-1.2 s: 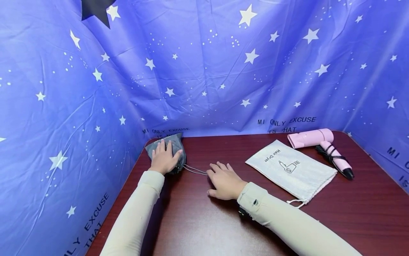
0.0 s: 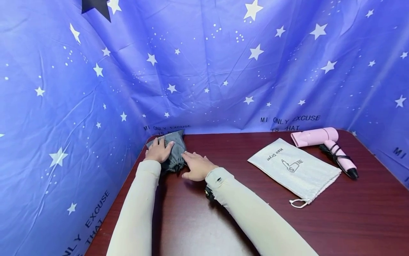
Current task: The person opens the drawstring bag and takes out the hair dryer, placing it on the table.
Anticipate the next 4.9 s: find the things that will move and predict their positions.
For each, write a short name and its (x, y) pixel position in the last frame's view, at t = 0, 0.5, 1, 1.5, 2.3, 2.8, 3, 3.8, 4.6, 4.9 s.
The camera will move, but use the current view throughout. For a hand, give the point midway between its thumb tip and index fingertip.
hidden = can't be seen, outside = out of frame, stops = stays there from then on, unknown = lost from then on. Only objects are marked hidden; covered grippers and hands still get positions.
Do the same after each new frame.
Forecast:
gray drawstring bag: (170, 151) (171, 152) (174, 154) (179, 158) (184, 162) (187, 164) (189, 166) (198, 172) (207, 175) (211, 176)
left hand: (172, 140) (174, 142) (177, 145) (179, 148) (180, 152) (183, 155) (184, 155) (192, 160) (201, 163) (205, 163)
right hand: (186, 165) (190, 169) (194, 172) (198, 175) (198, 170) (202, 174) (203, 175) (213, 182) (223, 188) (226, 190)

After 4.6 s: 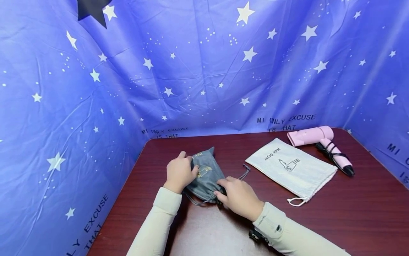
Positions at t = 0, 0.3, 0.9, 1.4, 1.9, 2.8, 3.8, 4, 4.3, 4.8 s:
gray drawstring bag: (204, 176) (208, 176) (214, 178) (216, 179) (219, 181) (218, 180) (217, 174) (217, 171) (219, 168) (219, 167)
left hand: (199, 164) (203, 164) (210, 164) (214, 163) (217, 164) (222, 207) (219, 197) (218, 190) (218, 184) (218, 182)
right hand: (221, 189) (224, 190) (227, 193) (231, 199) (232, 202) (241, 207) (238, 195) (235, 188) (235, 181) (236, 180)

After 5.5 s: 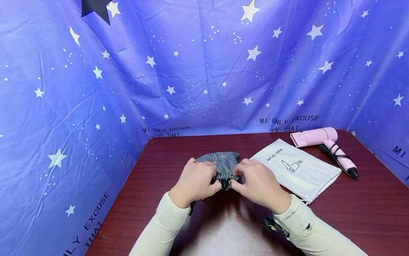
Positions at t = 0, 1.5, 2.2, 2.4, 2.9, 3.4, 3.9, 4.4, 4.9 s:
left hand: (219, 181) (212, 180) (209, 178) (208, 178) (206, 177) (204, 177) (203, 175) stops
right hand: (239, 180) (243, 177) (244, 175) (245, 175) (246, 175) (247, 174) (249, 173) stops

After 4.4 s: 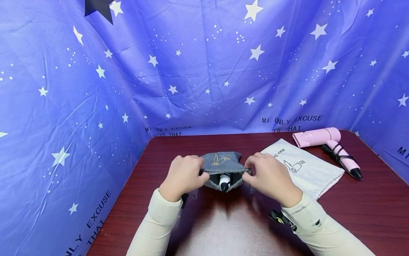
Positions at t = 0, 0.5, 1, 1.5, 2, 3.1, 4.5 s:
gray drawstring bag: (223, 166) (223, 166) (222, 166) (222, 167) (222, 168) (221, 175) (219, 181)
left hand: (204, 174) (203, 175) (203, 175) (205, 174) (204, 178) (205, 191) (212, 190)
right hand: (252, 172) (253, 173) (254, 173) (253, 170) (254, 174) (255, 187) (236, 211)

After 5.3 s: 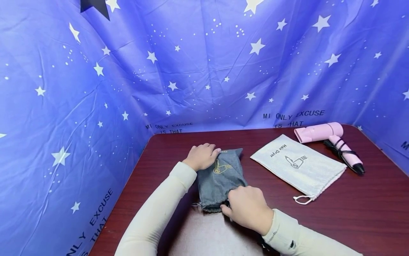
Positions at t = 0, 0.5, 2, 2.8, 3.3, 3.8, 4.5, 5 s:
left hand: (223, 148) (217, 151) (206, 162) stops
right hand: (234, 208) (243, 207) (249, 195) (256, 198) (259, 200) (264, 204) (272, 209) (275, 209)

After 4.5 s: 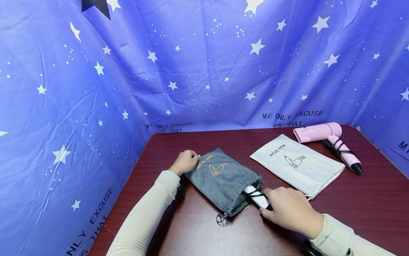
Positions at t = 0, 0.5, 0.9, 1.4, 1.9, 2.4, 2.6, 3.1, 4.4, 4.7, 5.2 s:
gray drawstring bag: (222, 181) (224, 182) (224, 182) (224, 182) (218, 179) (214, 178) (212, 178) (211, 178) (206, 176) stops
white hair dryer with black cord: (251, 192) (253, 192) (252, 191) (251, 191) (249, 188) (245, 185) (243, 184) (243, 184) (238, 186) stops
left hand: (202, 159) (204, 160) (210, 160) (207, 157) (201, 156) (198, 156) (196, 156) (196, 155) (192, 153) stops
right hand: (272, 208) (274, 208) (264, 202) (266, 201) (265, 200) (265, 201) (265, 202) (266, 202) (269, 205) stops

